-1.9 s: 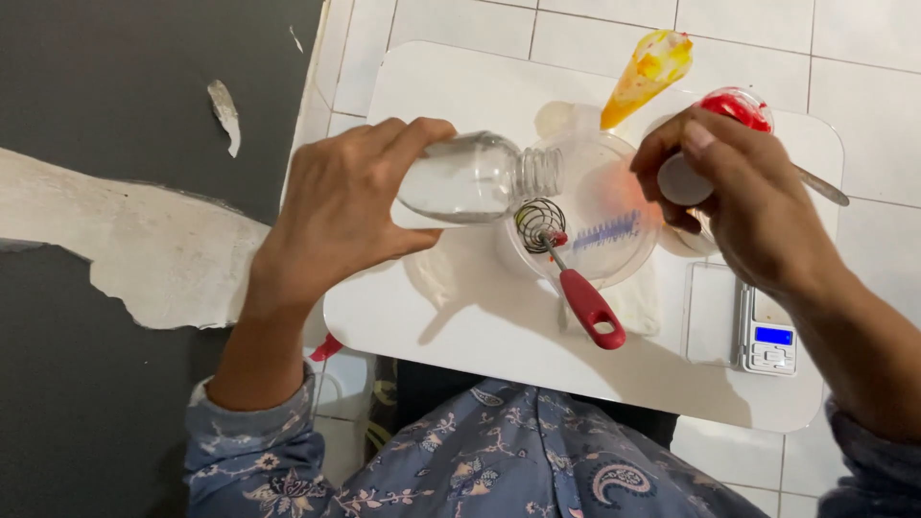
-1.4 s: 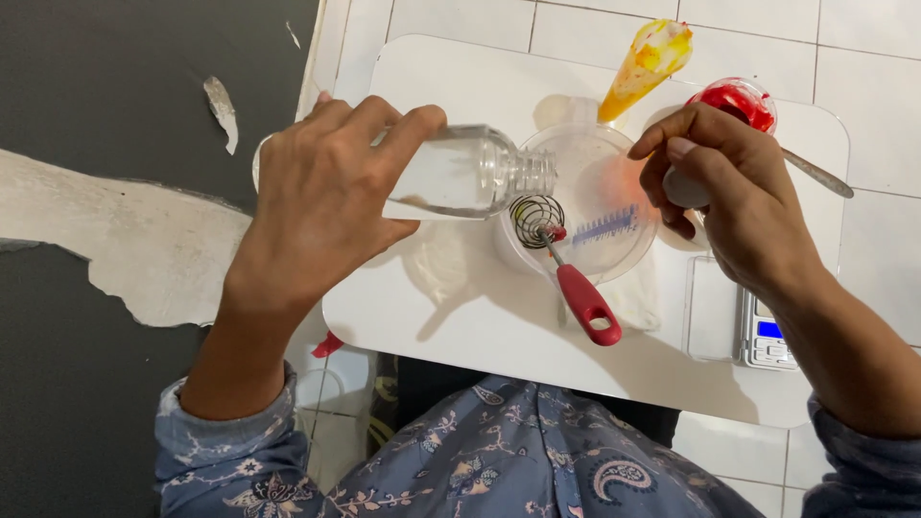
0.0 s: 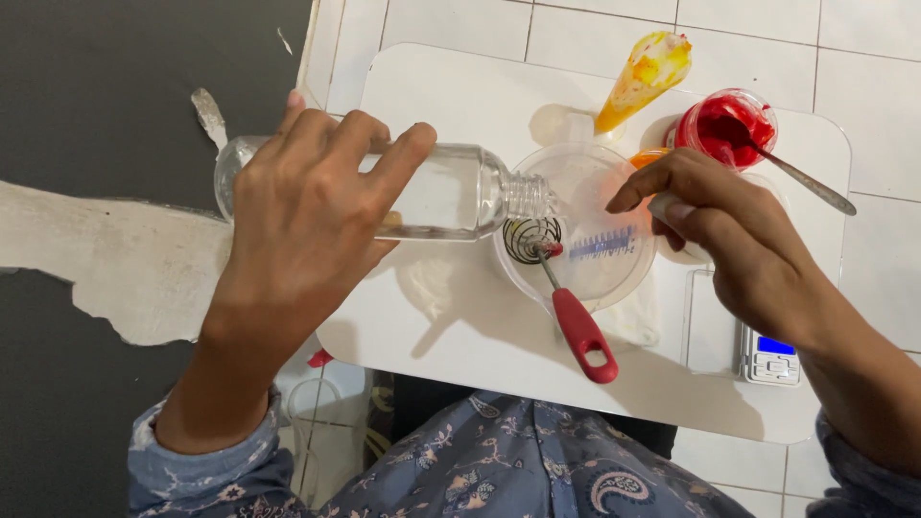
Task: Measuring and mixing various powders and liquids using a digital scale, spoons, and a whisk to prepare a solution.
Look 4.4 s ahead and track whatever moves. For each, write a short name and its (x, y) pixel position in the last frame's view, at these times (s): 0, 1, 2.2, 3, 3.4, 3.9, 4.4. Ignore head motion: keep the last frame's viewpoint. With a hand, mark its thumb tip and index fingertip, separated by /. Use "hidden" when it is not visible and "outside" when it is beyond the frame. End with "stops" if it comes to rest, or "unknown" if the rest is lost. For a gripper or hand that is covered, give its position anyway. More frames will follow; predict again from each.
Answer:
clear plastic bottle: (377, 189) (376, 179) (375, 178) (473, 183) (471, 208) (436, 196) (377, 191)
white bottle cap: (668, 210) (647, 187) (634, 196) (604, 176) (584, 198) (673, 153) (694, 155)
left hand: (344, 167)/(417, 131) (351, 139)/(424, 124) (342, 138)/(426, 122) (452, 249)/(462, 143) (443, 289)/(478, 193) (412, 256)/(439, 161) (381, 227)/(398, 155)
right hand: (683, 215)/(623, 219) (631, 220)/(644, 173) (622, 230)/(619, 179) (571, 217)/(600, 146) (565, 218)/(560, 179) (637, 180)/(666, 116) (657, 177)/(685, 120)

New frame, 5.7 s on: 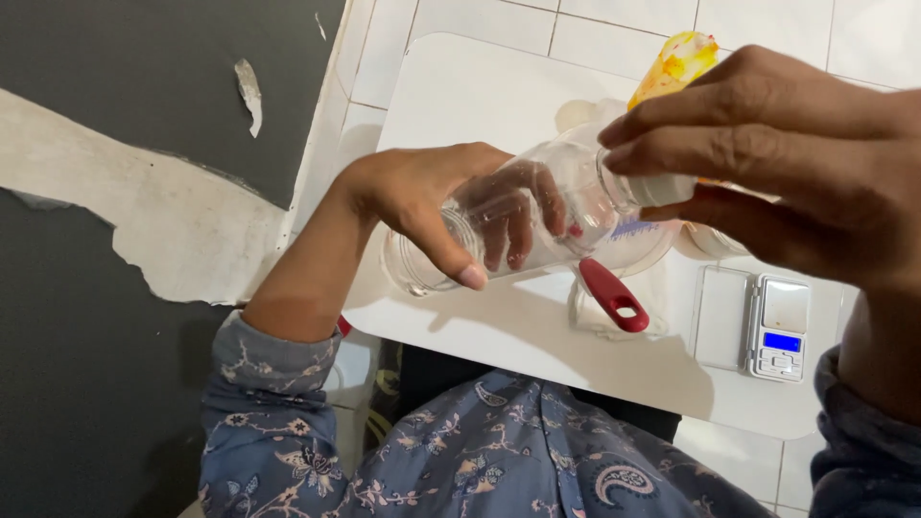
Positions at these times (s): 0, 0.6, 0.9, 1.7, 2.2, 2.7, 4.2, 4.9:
clear plastic bottle: (515, 216) (562, 308) (599, 360) (726, 391) (742, 327) (733, 350) (748, 362) (756, 344)
white bottle cap: (659, 181) (679, 291) (710, 359) (863, 393) (876, 327) (857, 345) (879, 352) hidden
left hand: (480, 289)/(553, 235) (588, 332)/(524, 273) (613, 376)/(564, 322) (740, 454)/(724, 344) (738, 375)/(738, 288) (725, 407)/(742, 314) (700, 416)/(754, 366) (725, 388)/(749, 310)
right hand: (662, 207)/(619, 154) (654, 343)/(665, 223) (687, 384)/(703, 321) (839, 433)/(877, 330) (831, 354)/(872, 298) (870, 368)/(834, 336) (842, 382)/(835, 344) (885, 343)/(854, 331)

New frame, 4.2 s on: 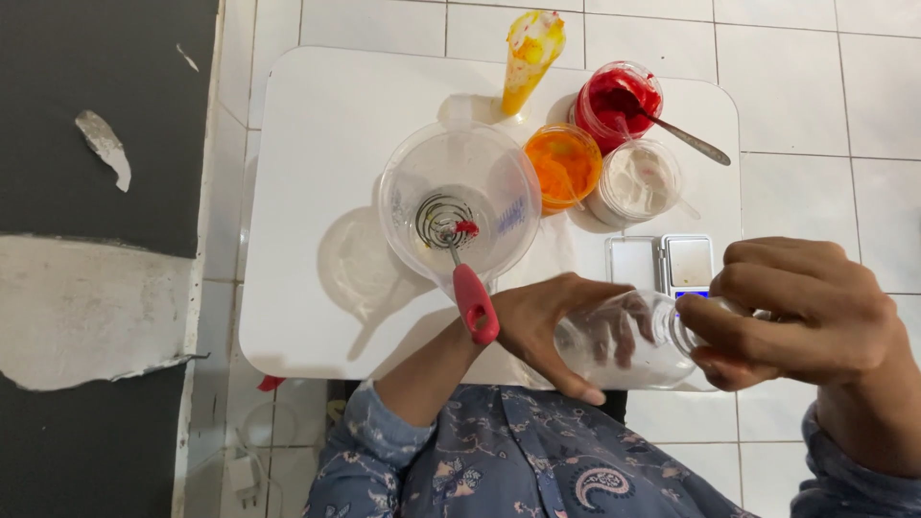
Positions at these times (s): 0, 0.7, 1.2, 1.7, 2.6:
clear plastic bottle: (633, 340) (643, 317) (817, 370) (803, 287) (778, 128)
white bottle cap: (728, 315) hidden hidden hidden (867, 90)
left hand: (597, 403)/(642, 341) (629, 365)/(637, 283) (806, 410)/(791, 292) (762, 331)/(773, 253) (560, 298)/(548, 253)
right hand: (700, 351)/(697, 310) (730, 306)/(718, 291) (851, 379)/(871, 348) unknown

